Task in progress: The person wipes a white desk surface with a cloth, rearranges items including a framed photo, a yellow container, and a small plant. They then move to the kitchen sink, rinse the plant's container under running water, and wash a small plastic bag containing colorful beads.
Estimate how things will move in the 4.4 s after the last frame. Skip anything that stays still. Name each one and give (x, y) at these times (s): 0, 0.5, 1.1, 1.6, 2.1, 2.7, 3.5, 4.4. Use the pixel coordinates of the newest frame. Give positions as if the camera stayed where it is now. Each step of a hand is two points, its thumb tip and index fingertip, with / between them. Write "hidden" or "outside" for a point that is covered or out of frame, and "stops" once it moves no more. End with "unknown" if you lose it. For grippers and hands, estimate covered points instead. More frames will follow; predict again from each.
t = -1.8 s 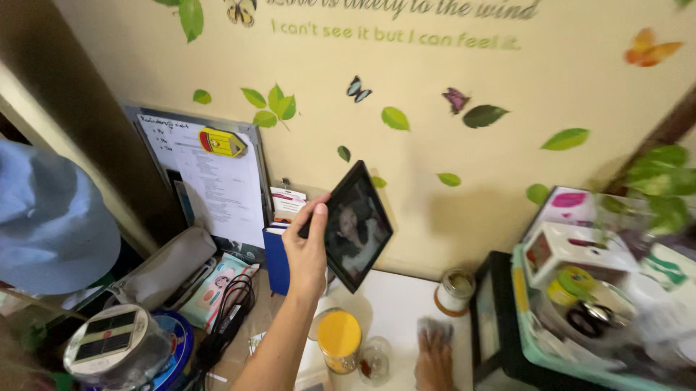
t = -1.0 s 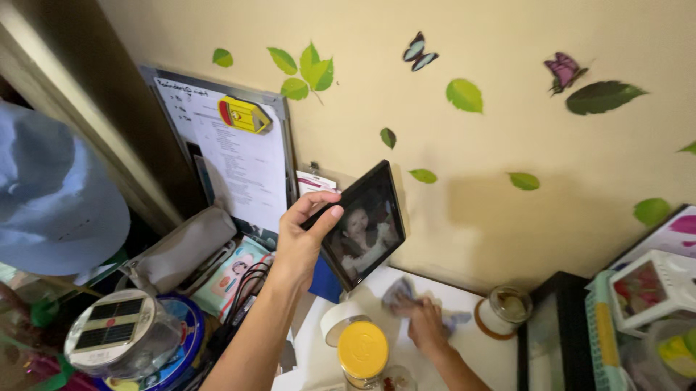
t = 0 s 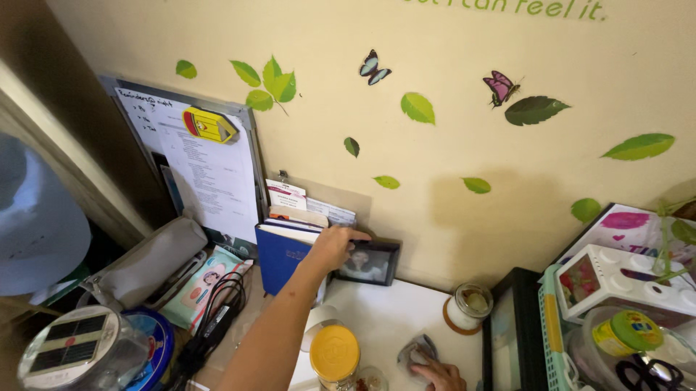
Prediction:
small photo print: (248, 354) (248, 354) (248, 354) (248, 354) (248, 354) (242, 361) (333, 278) (339, 283)
left hand: (351, 247)/(367, 238) (352, 242)/(365, 229) (358, 245)/(368, 235) (351, 232)/(362, 216) (272, 339)/(257, 304) (273, 362)/(247, 352) (340, 287)/(334, 262) (306, 270)/(307, 239)
right hand: (432, 382)/(410, 360) (430, 385)/(409, 362) (397, 300)/(393, 277) (399, 304)/(399, 275) (393, 312)/(383, 297) (383, 321)/(374, 305) (357, 283)/(360, 281) (363, 291)/(365, 283)

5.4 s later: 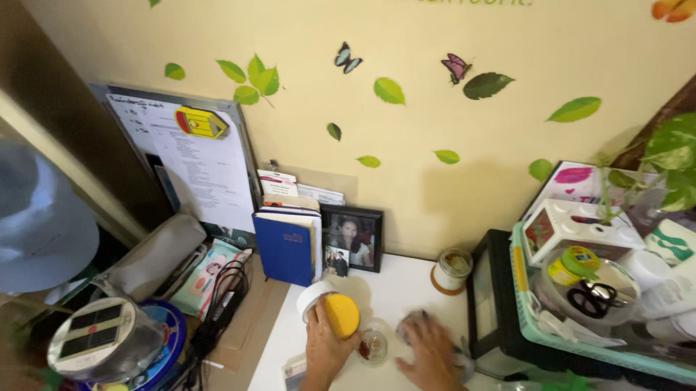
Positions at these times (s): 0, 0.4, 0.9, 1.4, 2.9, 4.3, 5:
yellow lidded jar: (338, 317) (377, 286) (410, 258) (413, 268) stops
round white digital clock: (313, 299) (313, 299) (313, 299) (313, 299) (421, 244) (415, 235) (418, 233)
small clear glass jar: (372, 345) (391, 343) (435, 321) (444, 309) (451, 306) stops
left hand: (360, 334)/(319, 292) (391, 304)/(361, 262) (421, 276)/(395, 235) (351, 291)/(325, 257) (399, 251)/(411, 232) (384, 249)/(388, 226) (389, 258)/(386, 227)
right hand: (400, 362)/(398, 318) (378, 359)/(390, 316) (417, 336)/(442, 295) (427, 319)/(452, 290) (417, 264)/(428, 237) (426, 246)/(434, 221) (433, 259)/(442, 225)

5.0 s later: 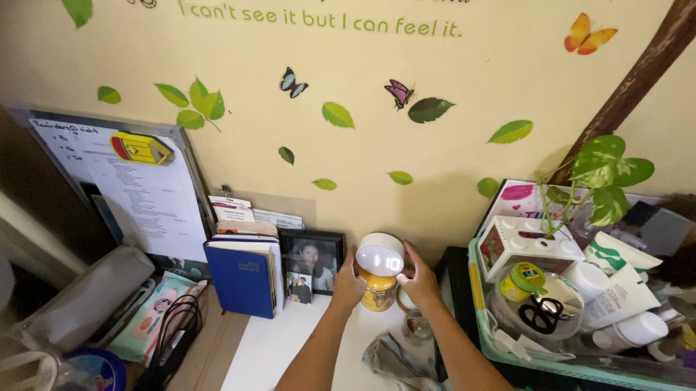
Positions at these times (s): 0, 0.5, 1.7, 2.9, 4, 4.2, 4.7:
grey wiping cloth: (391, 361) (391, 361) (392, 353) outside (377, 378) (374, 333) (311, 343)
small clear plastic box: hidden hidden outside (386, 342) (408, 340) stops
left hand: (356, 280)/(351, 247) (370, 290)/(351, 261) outside/(277, 381) (376, 361)/(373, 312) (334, 355)/(339, 336) (299, 383)/(304, 363) outside
right hand: (400, 278)/(407, 243) (399, 269)/(408, 246) (392, 380)/(387, 349) (406, 338)/(421, 305) outside/(387, 365) (380, 357)/(379, 332) (305, 363)/(293, 337)

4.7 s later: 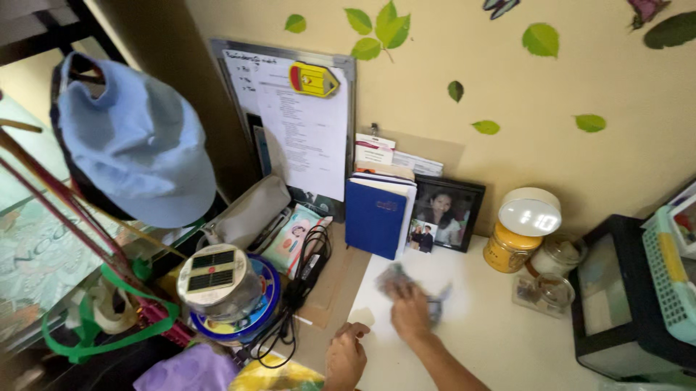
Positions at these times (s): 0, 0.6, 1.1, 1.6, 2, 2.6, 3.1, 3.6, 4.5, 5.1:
grey wiping cloth: (405, 289) (375, 265) (356, 335) (451, 315) (406, 343) outside (429, 333) (435, 333) hidden hidden
left hand: (356, 342)/(365, 332) (319, 342)/(318, 320) (314, 336)/(312, 313) (309, 343)/(312, 318) (331, 365)/(331, 338) (374, 359)/(387, 337) (376, 360)/(387, 335) (365, 347)/(376, 319) (589, 299)/(583, 270) (646, 260)/(610, 229)
right hand: (400, 305)/(390, 279) (384, 268)/(370, 247) (366, 346)/(348, 351) (451, 321)/(433, 323) (389, 356)/(391, 355) (577, 386)/(577, 354) (439, 334)/(441, 322) (545, 370)/(544, 357) (621, 380)/(623, 362) (680, 274)/(678, 232)

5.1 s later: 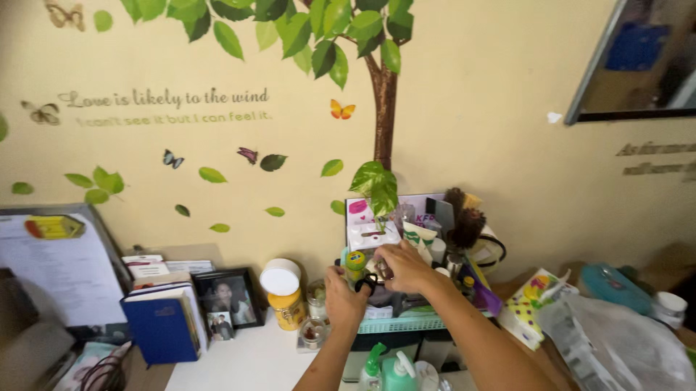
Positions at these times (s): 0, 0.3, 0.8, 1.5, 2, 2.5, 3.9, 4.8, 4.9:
small green and yellow jar: (355, 264) (355, 264) (355, 264) (352, 262) (302, 281) (273, 370) outside stops
black wristband: (365, 285) (367, 291) (362, 287) (355, 280) (303, 304) outside outside outside outside
round shiny metal compact: (383, 269) (384, 258) (383, 267) (378, 277) (380, 285) (387, 283) hidden (349, 385) (343, 389)
round clear plastic tub: (375, 285) (375, 285) (375, 285) (375, 285) (367, 278) (363, 281) (315, 383) (318, 374) (304, 371)
left hand: (368, 285)/(343, 271) (364, 287)/(359, 284) (379, 296)/(373, 291) (356, 277)/(341, 254) (313, 287)/(297, 274) (285, 372)/(268, 360) outside (323, 384)/(294, 388) (313, 382)/(281, 381)
right hand: (390, 287)/(378, 260) (397, 277)/(389, 251) (392, 288)/(388, 262) (385, 304)/(370, 265) (386, 296)/(365, 274) (387, 287)/(376, 275) outside (340, 377)/(346, 364) (332, 388)/(343, 363)

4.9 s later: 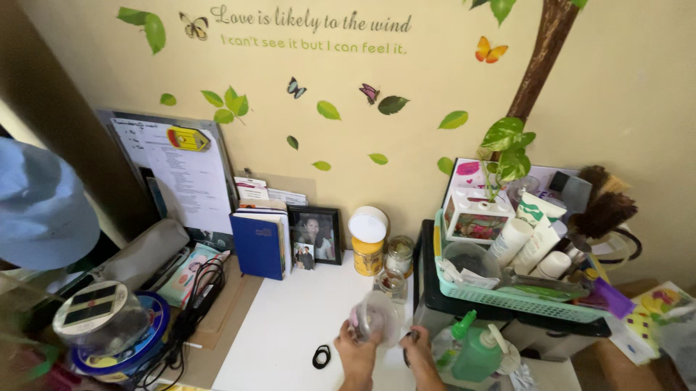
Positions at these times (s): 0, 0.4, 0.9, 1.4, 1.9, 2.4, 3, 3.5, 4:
round shiny metal compact: (409, 348) (394, 356) stops
round clear plastic tub: (375, 319) (369, 308) (375, 308) (380, 314) (383, 321) (401, 344) (402, 347) (415, 350) (404, 337)
left hand: (378, 332)/(348, 322) (360, 328)/(343, 319) (365, 324)/(352, 312) (369, 330)/(359, 317) (374, 340)/(363, 326) (387, 355)/(372, 338) (375, 330)/(387, 329) (391, 323)/(396, 328) (373, 320)/(379, 317)
right hand: (395, 343)/(409, 323) (386, 374)/(392, 335) (424, 389)/(420, 371) outside outside/(503, 381) (424, 344)/(413, 314) (450, 390)/(424, 387) (434, 349)/(414, 341) outside/(409, 377)

